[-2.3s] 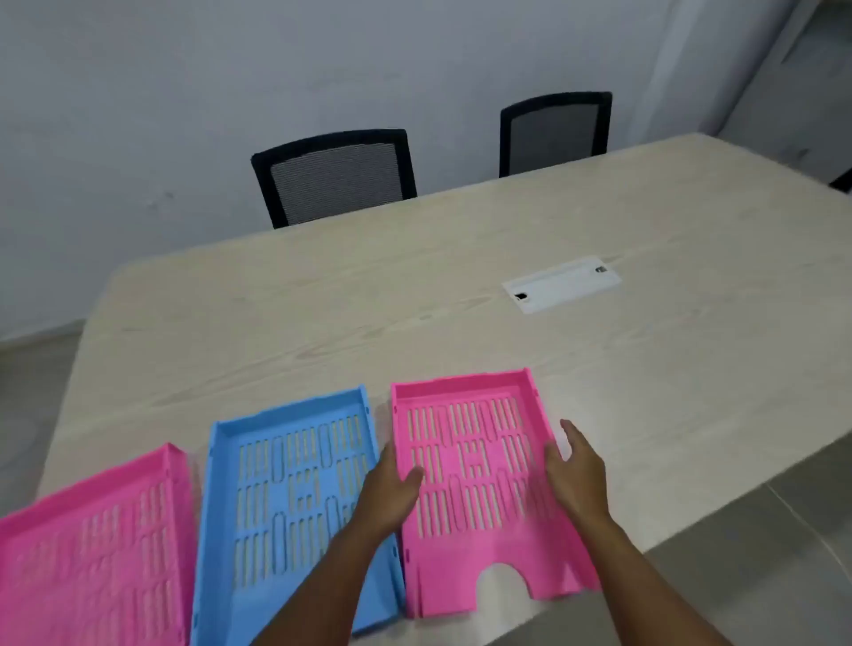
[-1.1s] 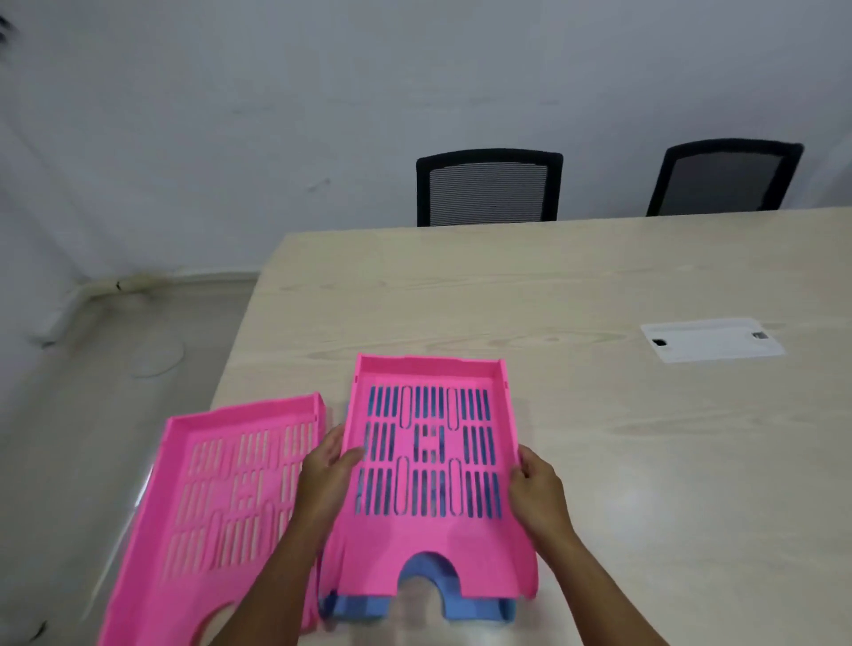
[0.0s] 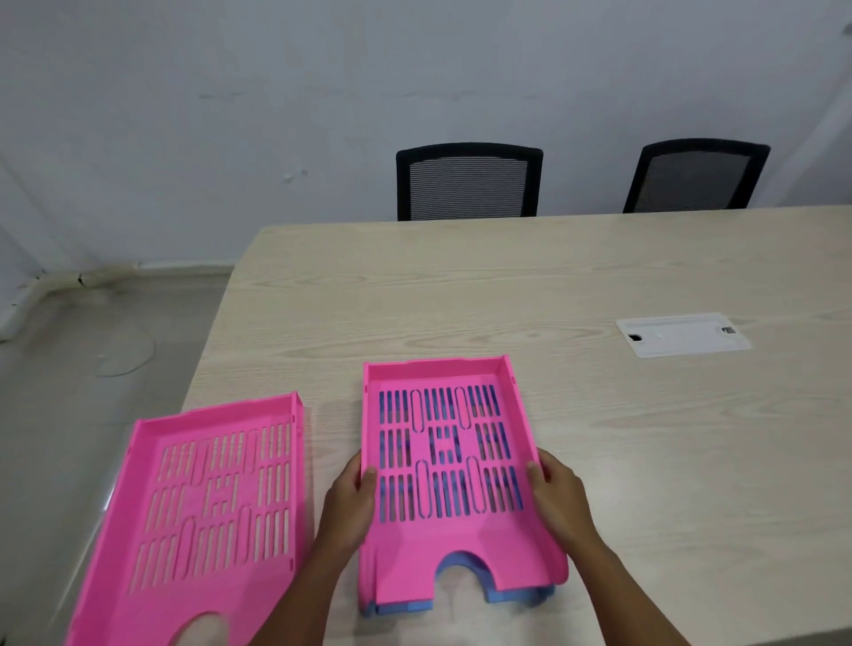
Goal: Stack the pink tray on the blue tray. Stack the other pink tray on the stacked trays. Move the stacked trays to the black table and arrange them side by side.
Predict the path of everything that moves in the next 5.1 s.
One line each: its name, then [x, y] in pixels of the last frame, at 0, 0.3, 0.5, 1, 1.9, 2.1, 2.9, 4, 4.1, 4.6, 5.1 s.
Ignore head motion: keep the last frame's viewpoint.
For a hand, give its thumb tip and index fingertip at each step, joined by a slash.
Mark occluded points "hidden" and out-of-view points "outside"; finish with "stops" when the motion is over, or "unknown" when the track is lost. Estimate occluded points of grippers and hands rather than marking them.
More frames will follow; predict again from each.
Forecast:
pink slotted paper tray: [450, 469] [447, 468] [447, 468] [447, 468] [447, 468] [447, 468] [447, 468] [391, 494] [355, 511] outside outside
blue slotted paper tray: [450, 493] [450, 493] [450, 493] [450, 493] [450, 493] [450, 493] [450, 493] [397, 513] [360, 532] outside outside
pink slotted paper tray: [213, 519] [213, 519] [213, 519] [212, 521] [369, 436] [435, 446] [454, 452] [387, 480] [349, 499] outside outside
left hand: [371, 468]/[378, 449] [325, 467]/[319, 445] [252, 483]/[247, 460] [117, 560]/[89, 556] [287, 458]/[271, 444] [367, 465]/[351, 442] [391, 468]/[370, 438] [316, 521]/[318, 503] [272, 552]/[280, 532] outside unknown
right hand: [534, 462]/[518, 454] [488, 425]/[492, 401] [395, 426]/[400, 399] [277, 521]/[264, 524] [460, 434]/[462, 401] [527, 446]/[518, 416] [544, 454]/[537, 427] [462, 441]/[446, 456] [422, 453]/[410, 469] [16, 634]/outside outside

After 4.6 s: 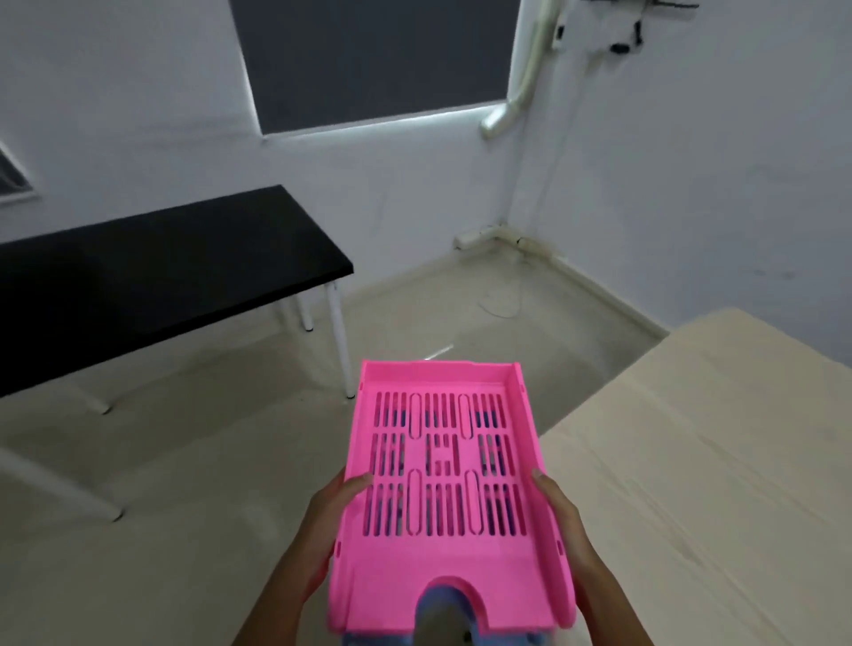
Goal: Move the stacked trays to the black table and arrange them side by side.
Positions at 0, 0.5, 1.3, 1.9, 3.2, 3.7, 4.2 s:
pink slotted paper tray: [445, 493] [250, 399] [172, 279] [133, 243] stops
blue slotted paper tray: [445, 512] [262, 417] [183, 296] [145, 259] stops
pink slotted paper tray: [445, 480] [252, 390] [172, 277] [134, 242] [260, 233] stops
left hand: [377, 478]/[382, 472] [153, 404]/[175, 404] [103, 259]/[115, 272] [64, 216]/[78, 232] [216, 205]/[208, 223] [214, 204]/[198, 210] [123, 189]/[106, 188]
right hand: [528, 471]/[501, 488] [307, 334]/[291, 369] [204, 228]/[201, 246] [161, 198]/[157, 216] [279, 187]/[269, 186] [279, 192]/[276, 195] [200, 186]/[203, 183]

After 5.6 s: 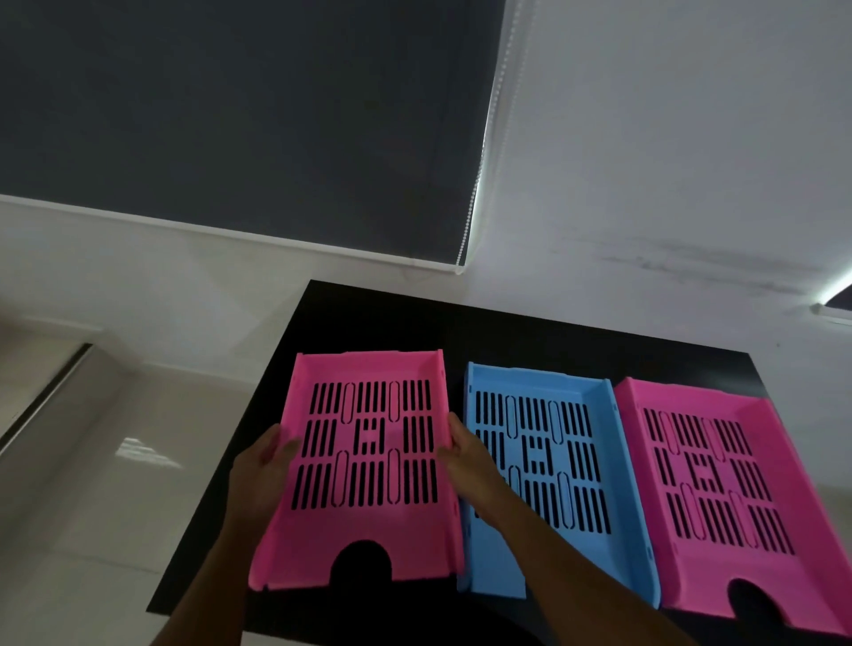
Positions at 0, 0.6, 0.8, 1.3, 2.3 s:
blue slotted paper tray: [543, 477] [543, 477] [543, 477] [554, 478] [556, 426]
left hand: [294, 442]/[306, 448] [412, 443]/[379, 412] [487, 491]/[445, 439] [487, 495]/[464, 440] [493, 440]/[474, 393]
right hand: [434, 451]/[430, 413] [551, 434]/[551, 418] [612, 473]/[641, 470] [646, 511]/[653, 478] [642, 461]/[644, 433]

